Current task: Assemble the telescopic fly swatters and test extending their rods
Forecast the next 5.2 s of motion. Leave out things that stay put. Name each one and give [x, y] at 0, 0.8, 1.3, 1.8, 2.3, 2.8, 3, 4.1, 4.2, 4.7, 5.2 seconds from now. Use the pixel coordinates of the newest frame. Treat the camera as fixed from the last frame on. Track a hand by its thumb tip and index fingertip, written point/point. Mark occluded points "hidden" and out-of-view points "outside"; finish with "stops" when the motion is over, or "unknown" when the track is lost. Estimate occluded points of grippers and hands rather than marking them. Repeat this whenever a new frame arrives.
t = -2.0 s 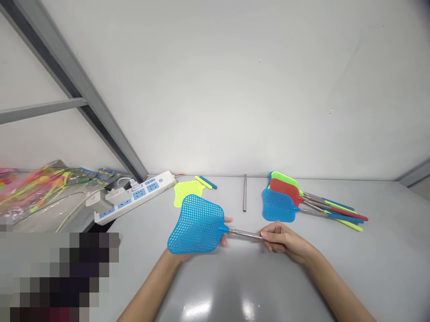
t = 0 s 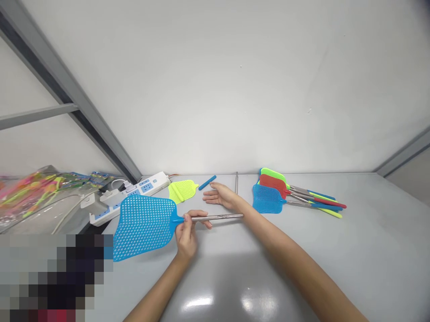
blue fly swatter head with telescopic metal rod: [148, 224] [150, 212] [160, 220] [178, 219] [177, 219] [178, 217] [183, 219] [182, 201] [179, 201] [174, 203] [173, 215]
blue handle grip: [208, 182] [216, 186] [255, 203] [267, 200] [269, 202] [267, 206] [268, 208] [252, 232] [247, 239] [235, 248] [237, 247]
yellow-green handle grip: [177, 191] [150, 207] [132, 218] stops
left hand: [188, 216]/[205, 214] [183, 207]/[198, 213] [194, 206]/[208, 205] [206, 203]/[218, 203] [207, 205]/[218, 205] [212, 205]/[223, 208] [218, 207]/[229, 210] [196, 204]/[214, 200] [190, 205]/[207, 202] [188, 204]/[192, 216] [194, 213]/[198, 229]
right hand: [211, 184]/[208, 184] [212, 190]/[215, 194] [261, 202]/[267, 214] [276, 200]/[271, 200] [276, 200]/[270, 201] [277, 200]/[272, 202] [276, 200]/[271, 204] [255, 232]/[252, 239] [250, 239]/[244, 246] [237, 243]/[231, 255] [239, 241]/[233, 257]

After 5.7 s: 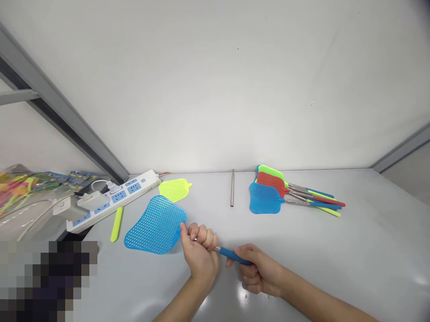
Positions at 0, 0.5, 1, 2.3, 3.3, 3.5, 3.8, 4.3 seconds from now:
blue fly swatter head with telescopic metal rod: [160, 226] [162, 223] [166, 226] [192, 233] [192, 228] [193, 229] [192, 229] [190, 227]
blue handle grip: [236, 257] [236, 256] [245, 242] [271, 230] stops
left hand: [186, 223]/[195, 240] [190, 220]/[197, 237] [195, 218]/[200, 232] [214, 221]/[222, 207] [226, 223]/[235, 214] stops
right hand: [236, 247]/[229, 264] [237, 244]/[227, 261] [245, 231]/[231, 242] [229, 223]/[221, 238] [230, 221]/[237, 241] stops

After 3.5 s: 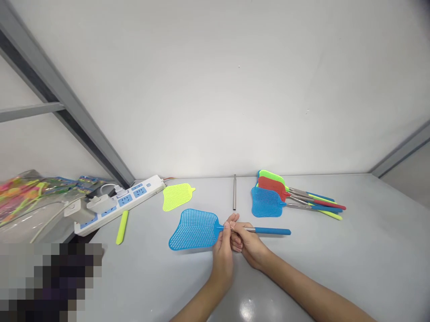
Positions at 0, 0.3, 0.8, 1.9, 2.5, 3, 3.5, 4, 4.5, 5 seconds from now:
blue handle grip: [273, 231] [274, 230] [275, 229] [278, 236] [279, 233] [277, 230] [279, 236] [282, 235] [282, 230] [287, 230]
left hand: [229, 224]/[237, 216] [228, 224]/[235, 215] [228, 222]/[236, 215] [222, 222]/[237, 219] [229, 223]/[242, 221] [236, 228]/[237, 226] [232, 225]/[234, 234] [233, 225]/[237, 235] [233, 221]/[235, 232] [233, 222]/[235, 231]
right hand: [232, 222]/[239, 241] [232, 223]/[238, 243] [231, 222]/[239, 241] [233, 225]/[231, 244] [236, 224]/[237, 243] [237, 224]/[245, 243] [236, 223]/[241, 243] [236, 223]/[242, 241] [234, 220]/[240, 238] [236, 218]/[244, 239]

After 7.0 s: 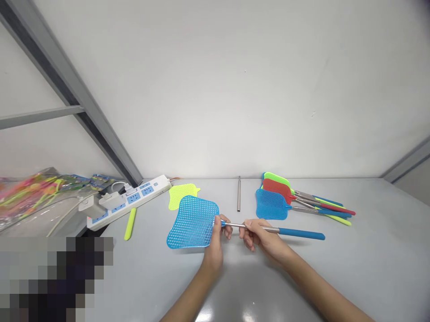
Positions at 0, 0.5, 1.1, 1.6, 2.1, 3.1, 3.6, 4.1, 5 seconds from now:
blue fly swatter head with telescopic metal rod: [196, 223] [197, 229] [189, 230] [196, 222] [200, 217] [196, 212] [188, 207] [185, 208] [182, 210]
blue handle grip: [302, 233] [297, 233] [293, 244] [294, 246] [292, 241] [291, 247] [292, 245] [294, 242] [297, 233]
left hand: [219, 217]/[228, 232] [224, 221]/[240, 217] unknown
right hand: [245, 220]/[241, 239] [246, 221]/[251, 243] [238, 229]/[242, 249] [237, 225]/[240, 243] [240, 222]/[242, 238] [238, 221]/[241, 237] [240, 221]/[244, 237] [242, 221]/[248, 236] [247, 218]/[253, 233]

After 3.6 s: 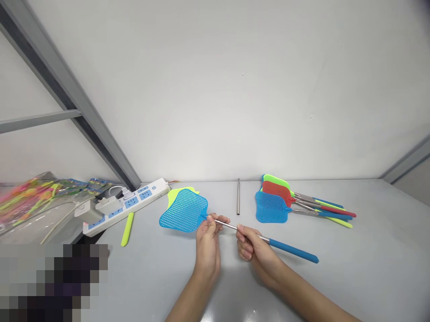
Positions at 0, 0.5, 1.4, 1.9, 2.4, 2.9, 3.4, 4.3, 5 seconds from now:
blue fly swatter head with telescopic metal rod: [187, 212] [183, 212] [180, 215] [179, 217] [179, 218] [180, 221] [176, 214] [167, 211] [175, 217]
blue handle grip: [294, 250] [296, 247] [299, 237] [300, 238] [300, 240] [295, 246] [291, 249] [295, 242] [303, 229]
left hand: [214, 215]/[218, 218] [210, 214]/[214, 216] [206, 214]/[213, 214] [210, 217]/[224, 213] [225, 221]/[238, 220] [219, 220]/[226, 223] [212, 217]/[219, 219] [203, 212]/[210, 215] [228, 219]/[236, 216]
right hand: [240, 225]/[244, 242] [242, 225]/[248, 241] [247, 222]/[253, 238] [246, 223]/[248, 241] [245, 225]/[248, 244] [238, 229]/[242, 248] [237, 229]/[240, 245] [240, 225]/[246, 242] [252, 217]/[255, 237]

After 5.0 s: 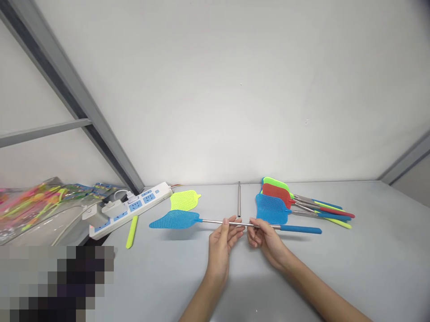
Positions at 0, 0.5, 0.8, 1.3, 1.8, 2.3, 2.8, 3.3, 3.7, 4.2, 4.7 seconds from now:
blue fly swatter head with telescopic metal rod: [179, 219] [175, 220] [176, 219] [171, 224] [169, 223] [165, 219] [163, 212] [158, 211] [163, 222] [152, 230] [157, 227]
blue handle grip: [301, 229] [299, 234] [299, 233] [297, 229] [294, 229] [290, 233] [293, 232] [295, 231] [298, 224] [296, 230] [296, 231]
left hand: [229, 220]/[236, 217] [232, 222]/[239, 217] [232, 221]/[239, 218] [231, 222]/[237, 220] [229, 221]/[234, 219] [227, 220]/[231, 220] [221, 216]/[224, 217] [215, 214]/[217, 212] [217, 218]/[222, 215] [234, 225]/[237, 220] [236, 226]/[238, 223]
right hand: [252, 218]/[255, 238] [247, 222]/[252, 242] [247, 222]/[250, 239] [247, 221]/[249, 238] [250, 218]/[248, 237] [247, 222]/[253, 235] [248, 221]/[256, 233] [250, 219]/[258, 230] [255, 218]/[263, 230] [251, 223]/[261, 241] [249, 223]/[257, 239]

